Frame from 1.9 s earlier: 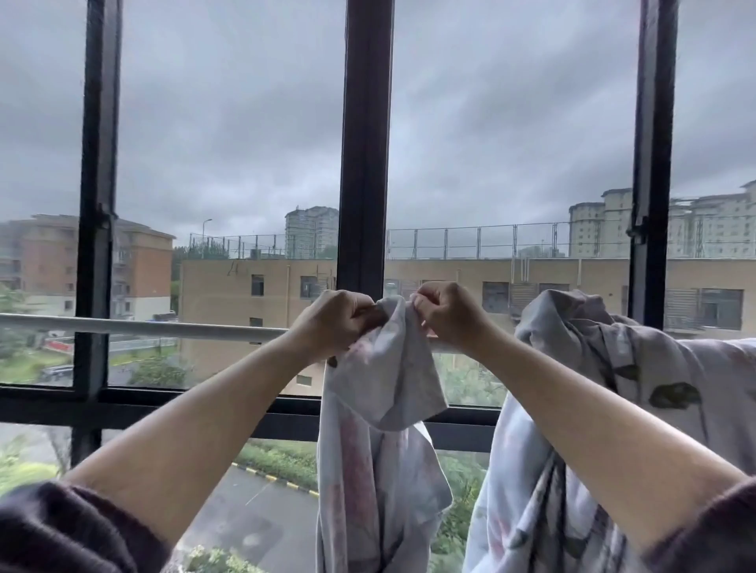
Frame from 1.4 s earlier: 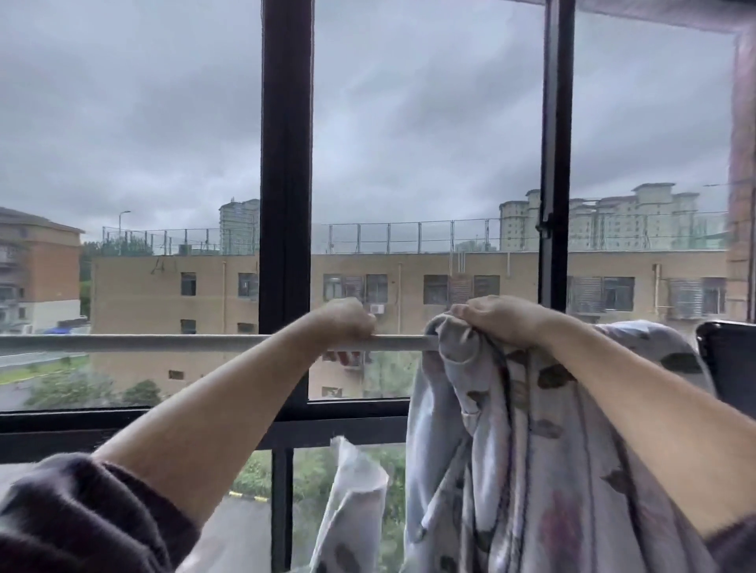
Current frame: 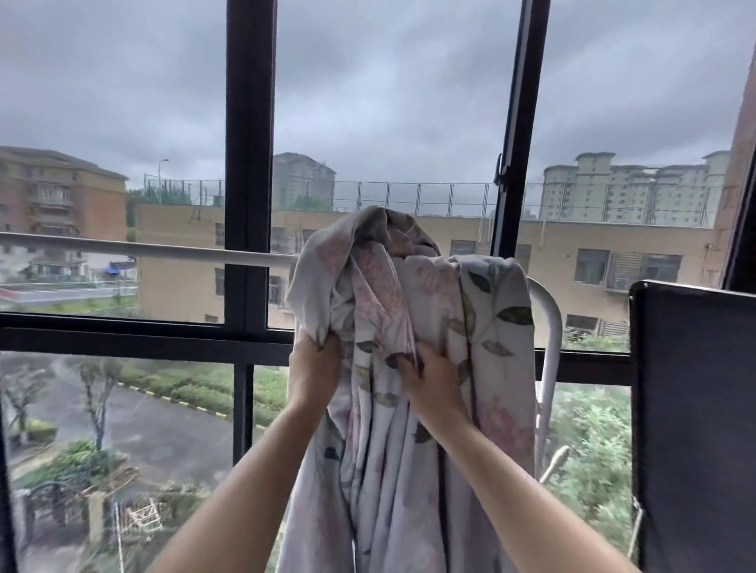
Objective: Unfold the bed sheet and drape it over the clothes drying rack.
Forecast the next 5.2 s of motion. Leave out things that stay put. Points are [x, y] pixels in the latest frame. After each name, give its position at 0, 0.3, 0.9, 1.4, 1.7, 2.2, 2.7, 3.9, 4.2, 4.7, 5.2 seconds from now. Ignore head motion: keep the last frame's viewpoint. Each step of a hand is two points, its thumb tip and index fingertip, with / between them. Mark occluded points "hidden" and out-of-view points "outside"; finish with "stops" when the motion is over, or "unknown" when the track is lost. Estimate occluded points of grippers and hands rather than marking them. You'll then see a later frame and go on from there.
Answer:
floral bed sheet: [402, 390] [414, 394] [410, 436] [407, 442] [390, 384] [398, 355] [410, 350] [381, 345] [391, 349] [381, 343] [397, 348]
left hand: [330, 336]/[333, 342] [337, 368]/[342, 370] [328, 424]/[322, 425] [368, 315]/[334, 278] [275, 190]/[276, 193] [357, 242]/[349, 255] [354, 242]/[346, 254] [420, 245]/[406, 255] [388, 246]/[389, 255] [346, 228]/[340, 226] [357, 239]/[346, 242]
right hand: [399, 356]/[399, 358] [406, 390]/[408, 405] [382, 462]/[383, 471] [414, 356]/[422, 337] [413, 281]/[414, 247] [428, 249]/[434, 267] [496, 217]/[495, 245] [398, 171]/[376, 188] [438, 204]/[429, 227] [450, 250]/[459, 278] [510, 241]/[518, 257]

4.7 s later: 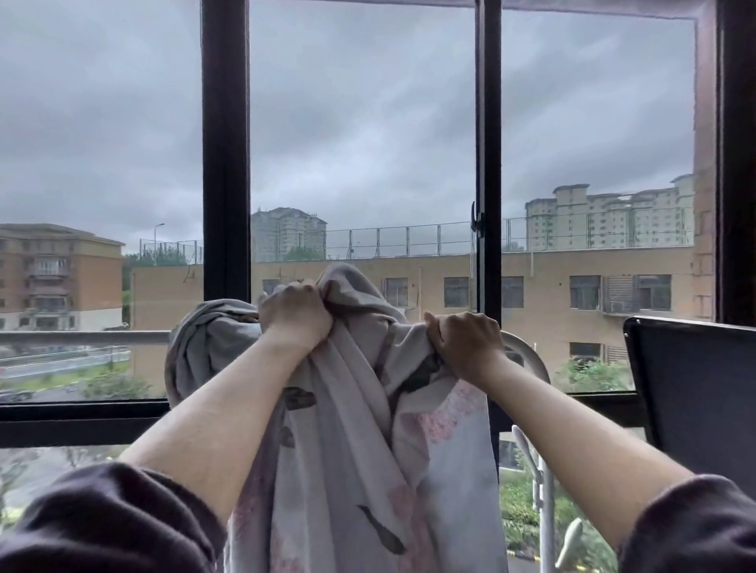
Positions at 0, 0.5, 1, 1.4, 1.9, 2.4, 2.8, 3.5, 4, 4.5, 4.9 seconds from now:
floral bed sheet: [360, 419] [381, 421] [381, 424] [387, 436] [378, 458] [371, 461] [367, 469] [304, 439] [338, 442] [312, 452] [326, 443]
left hand: [315, 297]/[311, 293] [328, 305]/[319, 308] [332, 299]/[317, 309] [342, 315]/[323, 315] [231, 328]/[208, 320] [272, 329]/[284, 344] [248, 397]/[275, 390] [242, 339]/[256, 346] [275, 366]/[264, 371] [306, 393]/[312, 365] [301, 397]/[296, 392]
right hand: [425, 311]/[440, 338] [489, 294]/[500, 308] [472, 299]/[468, 319] [489, 346]/[490, 321] [335, 331]/[337, 287] [364, 325]/[355, 300] [276, 446]/[303, 407] [379, 328]/[359, 328] [392, 304]/[400, 313] [275, 374]/[318, 316] [354, 295]/[349, 312]

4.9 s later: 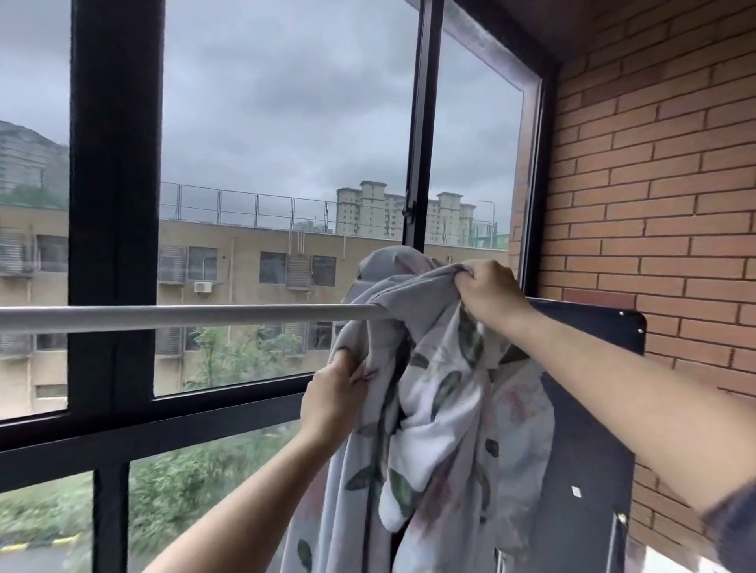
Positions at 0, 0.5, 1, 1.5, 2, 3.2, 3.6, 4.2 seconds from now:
floral bed sheet: [431, 413] [430, 347] [475, 404] [463, 441] [462, 397] [511, 409] [514, 352] [501, 353]
left hand: [358, 377]/[350, 373] [318, 239]/[324, 233] [407, 388]/[403, 381] [416, 414]/[407, 417] [335, 317]/[345, 316] [502, 329]/[500, 327] [480, 222]/[497, 221] [436, 323]/[422, 309]
right hand: [459, 271]/[445, 288] [527, 184]/[520, 198] [491, 264]/[482, 260] [494, 421]/[487, 412] [600, 230]/[593, 234] [528, 240]/[520, 243] [573, 258]/[539, 256] [519, 227]/[507, 225]

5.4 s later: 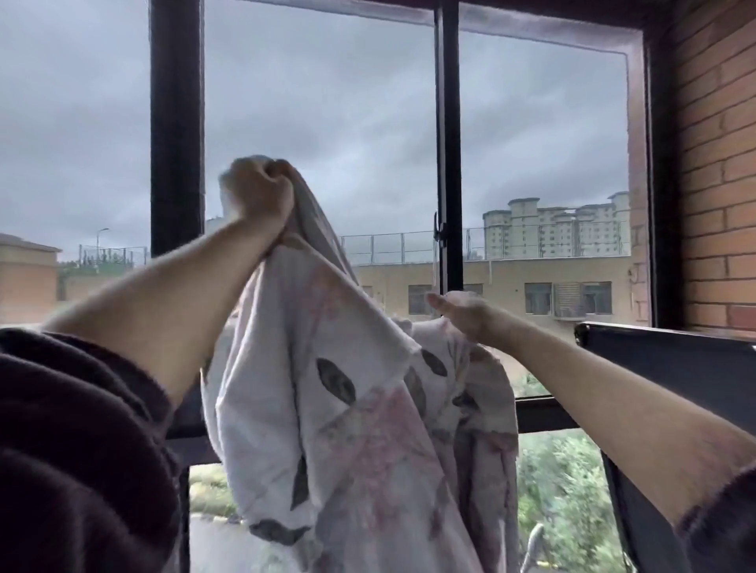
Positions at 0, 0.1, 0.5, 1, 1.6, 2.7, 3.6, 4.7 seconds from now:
floral bed sheet: [354, 402] [339, 404] [321, 458] [334, 542] [326, 548] [338, 551] [382, 469] [327, 445]
left hand: [267, 168]/[273, 166] [202, 178]/[207, 181] [169, 319]/[171, 324] [317, 541]/[316, 467] outside outside [366, 271]/[385, 273] [215, 309]/[214, 313]
right hand: [416, 285]/[431, 321] [399, 309]/[417, 330] [347, 313]/[354, 326] [416, 532]/[416, 475] outside outside [450, 344]/[439, 341] [321, 311]/[331, 337]

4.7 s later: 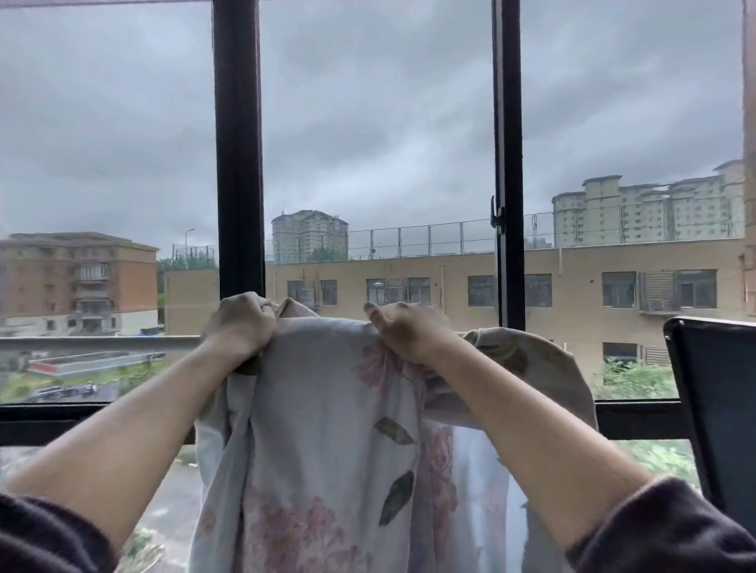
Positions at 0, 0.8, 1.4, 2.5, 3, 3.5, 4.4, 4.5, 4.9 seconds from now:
floral bed sheet: [372, 437] [307, 442] [299, 443] [227, 464] [237, 448] [193, 454] [273, 479] [281, 486] [285, 515]
left hand: [265, 300]/[265, 303] [147, 314]/[99, 310] [317, 323]/[315, 336] [174, 313]/[187, 325] [273, 324]/[269, 331] [142, 321]/[148, 331] outside/[338, 563] outside outside
right hand: [363, 302]/[376, 329] [357, 307]/[385, 340] [371, 301]/[393, 333] [366, 309]/[386, 335] [359, 317]/[385, 344] [346, 317]/[377, 338] [441, 533]/[434, 536] [471, 512]/[469, 509] [529, 541]/[524, 560]

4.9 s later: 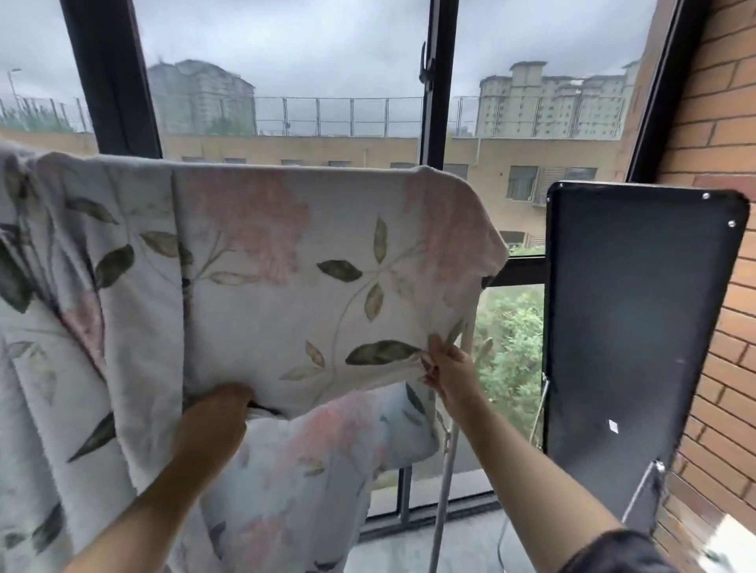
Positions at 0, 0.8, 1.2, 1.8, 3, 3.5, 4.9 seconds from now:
floral bed sheet: [224, 337] [202, 365] [207, 361] [254, 357] [276, 339] [266, 338] [320, 387]
left hand: [235, 418]/[241, 420] [159, 562]/outside outside/[194, 565] [402, 518]/[402, 485] [358, 459]/[356, 448] [454, 329]/[423, 293] outside
right hand: [427, 336]/[422, 349] [413, 441]/[407, 439] [431, 417]/[432, 422] [442, 428]/[425, 430] [590, 324]/[574, 322] [468, 195]/[451, 163] outside

